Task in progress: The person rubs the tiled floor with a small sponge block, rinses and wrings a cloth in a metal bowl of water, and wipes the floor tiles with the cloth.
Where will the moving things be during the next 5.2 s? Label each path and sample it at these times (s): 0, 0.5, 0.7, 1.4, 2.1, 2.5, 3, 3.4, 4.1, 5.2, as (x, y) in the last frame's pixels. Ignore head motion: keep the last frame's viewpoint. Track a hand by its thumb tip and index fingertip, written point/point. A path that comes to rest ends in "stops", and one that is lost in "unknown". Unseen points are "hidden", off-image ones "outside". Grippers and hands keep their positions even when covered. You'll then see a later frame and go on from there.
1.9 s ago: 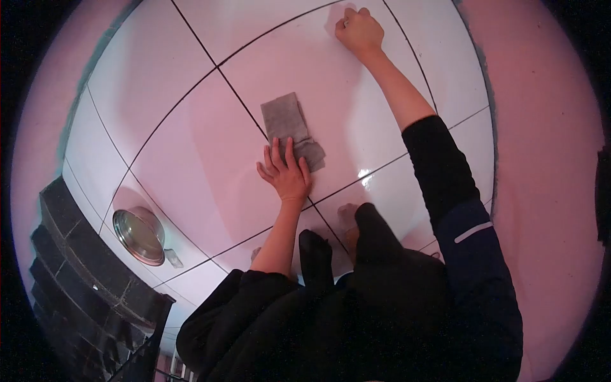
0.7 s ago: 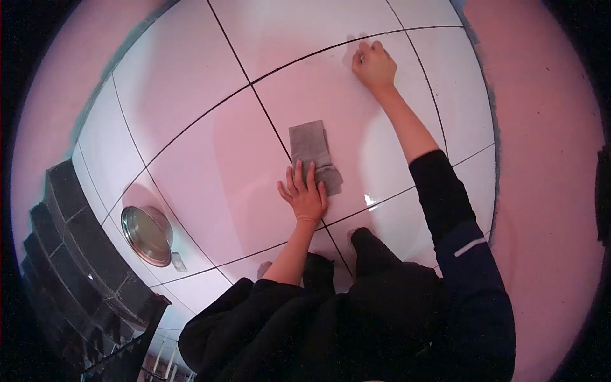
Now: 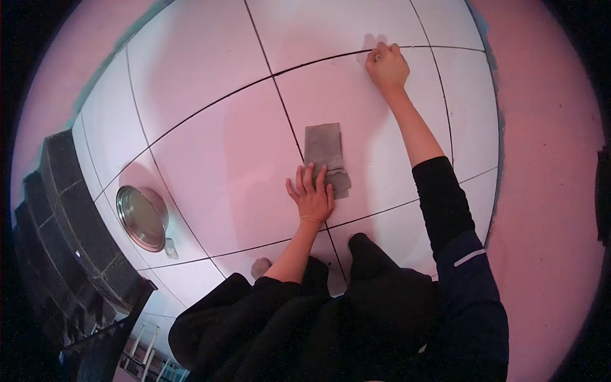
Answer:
grey cleaning cloth: (326, 156) (327, 165) (329, 167) (275, 181) (263, 181) (270, 184) (276, 188) (282, 185) (284, 186) (273, 181)
small grey-green sponge block: (376, 57) (327, 81) (307, 92) (309, 173) hidden hidden hidden hidden hidden (358, 146)
left hand: (328, 183)/(322, 166) (330, 187)/(324, 178) (332, 187)/(325, 180) (263, 184)/(256, 182) (252, 184)/(245, 181) (265, 186)/(256, 182) (272, 191)/(262, 186) (280, 189)/(269, 184) (282, 192)/(273, 187) (268, 182)/(262, 173)
right hand: (372, 52)/(376, 50) (310, 54)/(314, 50) (301, 87)/(305, 81) (303, 163)/(306, 162) (315, 183)/(317, 182) (312, 171)/(313, 168) (301, 144)/(302, 138) (307, 155)/(309, 151) (298, 143)/(298, 138) (345, 151)/(355, 142)

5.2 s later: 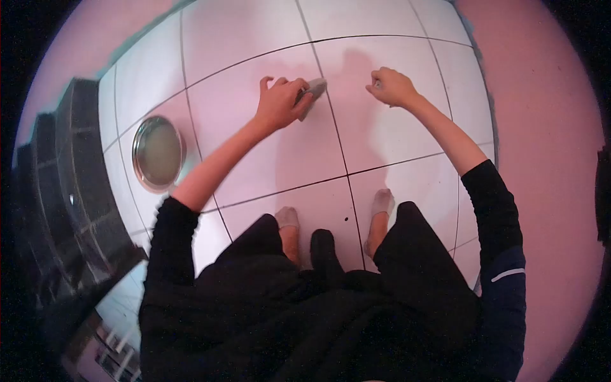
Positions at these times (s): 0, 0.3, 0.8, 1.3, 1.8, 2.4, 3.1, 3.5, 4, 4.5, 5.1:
grey cleaning cloth: (312, 95) (294, 112) (281, 102) (292, 100) (291, 100) (287, 104) (283, 106) (282, 106) (281, 106) (283, 111) (288, 113)
small grey-green sponge block: (378, 84) (365, 117) (367, 120) (369, 122) (368, 118) (376, 102) (378, 90) (376, 99) (345, 119) (343, 122) (340, 125)
left hand: (308, 94)/(304, 88) (288, 108)/(283, 103) (276, 94)/(274, 96) (288, 96)/(284, 97) (287, 95)/(283, 96) (282, 101)/(278, 101) (277, 103)/(272, 102) unknown
right hand: (369, 86)/(376, 83) (356, 110)/(364, 113) (369, 86)/(371, 89) (369, 113)/(371, 117) (368, 110)/(370, 113) (374, 94)/(376, 96) (377, 84)/(378, 87) (373, 91)/(377, 93) (346, 111)/(348, 113) (339, 95)/(342, 94) (340, 117)/(343, 119)

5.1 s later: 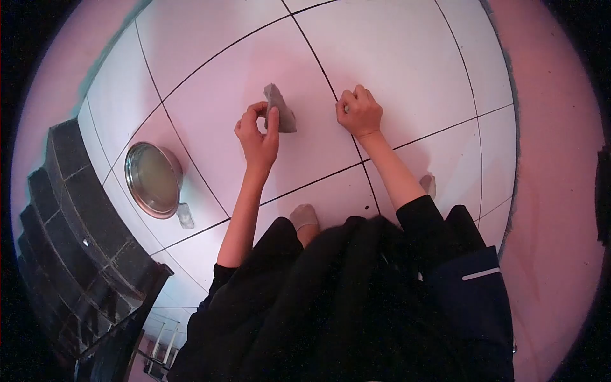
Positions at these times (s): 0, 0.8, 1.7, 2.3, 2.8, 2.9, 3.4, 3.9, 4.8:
grey cleaning cloth: (281, 110) (299, 92) (299, 92) (310, 97) (315, 106) stops
left hand: (276, 107)/(270, 105) (354, 312)/(343, 236) (280, 116)/(271, 95) (304, 97)/(308, 81) (308, 103)/(310, 86) stops
right hand: (344, 98)/(348, 101) (351, 106)/(356, 107) (355, 108)/(358, 112) (356, 131)/(359, 132) (368, 133)/(371, 135) (390, 108)/(392, 112) (401, 105)/(402, 110) (405, 112)/(407, 117) (406, 111)/(408, 112)

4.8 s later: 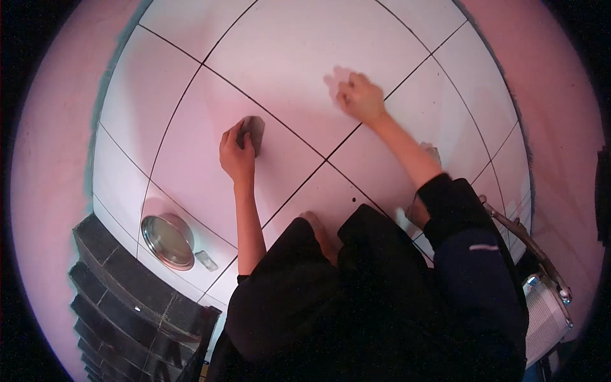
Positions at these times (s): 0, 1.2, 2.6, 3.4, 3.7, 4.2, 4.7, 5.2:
grey cleaning cloth: (253, 134) (253, 136) (264, 135) (265, 137) (262, 138) stops
small grey-green sponge block: hidden hidden hidden hidden hidden (312, 126) (306, 109) (300, 92)
left hand: (245, 132)/(241, 119) (245, 136)/(241, 124) (259, 135)/(254, 122) (265, 141)/(253, 128) (264, 144)/(252, 133) (261, 149)/(251, 137) stops
right hand: (343, 89)/(344, 90) (351, 74)/(354, 72) (324, 109)/(326, 102) (317, 58)/(321, 56) (300, 101)/(303, 99) (306, 115)/(310, 115) (298, 85)/(303, 84) (296, 81)/(300, 85)

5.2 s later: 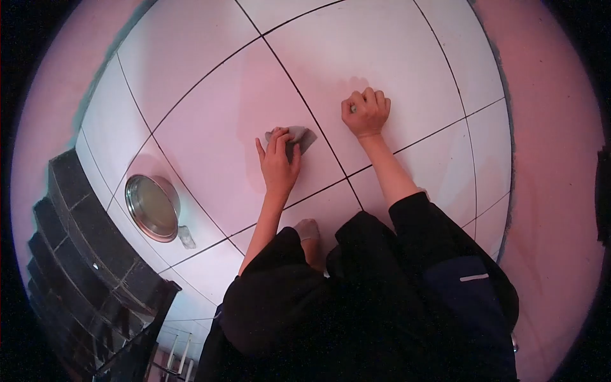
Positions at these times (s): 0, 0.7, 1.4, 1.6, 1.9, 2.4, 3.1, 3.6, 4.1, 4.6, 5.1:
grey cleaning cloth: (297, 140) (296, 150) (259, 113) (229, 58) (259, 41) (311, 89) (268, 35) (317, 118) (337, 148) (285, 31) outside
small grey-green sponge block: (352, 108) (359, 140) (355, 55) (388, 95) (412, 120) (409, 124) (416, 136) (419, 134) (412, 139) (422, 133) (438, 138)
left hand: (295, 144)/(291, 135) (293, 153)/(291, 145) (251, 111)/(243, 109) (227, 57)/(218, 53) (272, 39)/(265, 27) (321, 100)/(328, 79) (280, 45)/(282, 27) (324, 138)/(331, 116) (364, 162)/(342, 138) (307, 35)/(285, 19) (364, 6)/outside
right hand: (353, 96)/(356, 102) (357, 127)/(361, 132) (348, 48)/(354, 52) (382, 74)/(391, 89) (418, 100)/(422, 118) (416, 101)/(421, 122) (425, 114)/(429, 133) (430, 112)/(431, 130) (422, 115)/(425, 133) (432, 110)/(435, 129) (451, 120)/(449, 136)

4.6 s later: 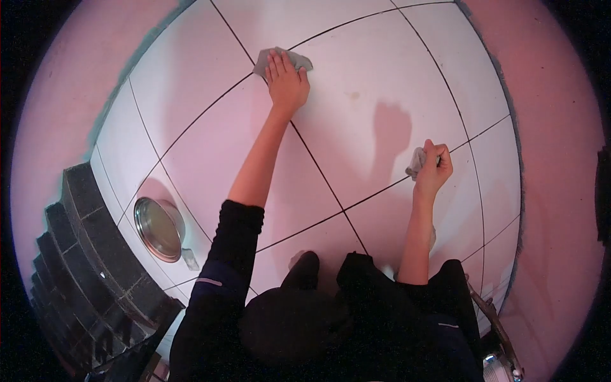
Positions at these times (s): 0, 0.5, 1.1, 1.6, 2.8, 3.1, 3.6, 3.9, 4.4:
grey cleaning cloth: (281, 63) (346, 22) (403, 27) (417, 68) (325, 54) (399, 43) (406, 59) (321, 63) (308, 94)
small grey-green sponge block: (418, 163) (436, 167) (441, 171) (422, 170) (412, 171) (434, 181) (438, 177) (426, 174) (421, 172)
left hand: (302, 66)/(280, 51) (358, 32)/(354, 12) (405, 38)/(415, 25) (418, 87)/(429, 70) (339, 59)/(331, 41) (409, 49)/(407, 35) (415, 69)/(415, 53) (332, 71)/(328, 54) (320, 104)/(316, 83)
right hand: (428, 138)/(432, 158) (449, 147)/(448, 164) (455, 155)/(454, 171) (436, 148)/(438, 169) (423, 148)/(425, 168) (447, 163)/(447, 180) (452, 157)/(450, 175) (439, 151)/(441, 171) (433, 150)/(434, 168)

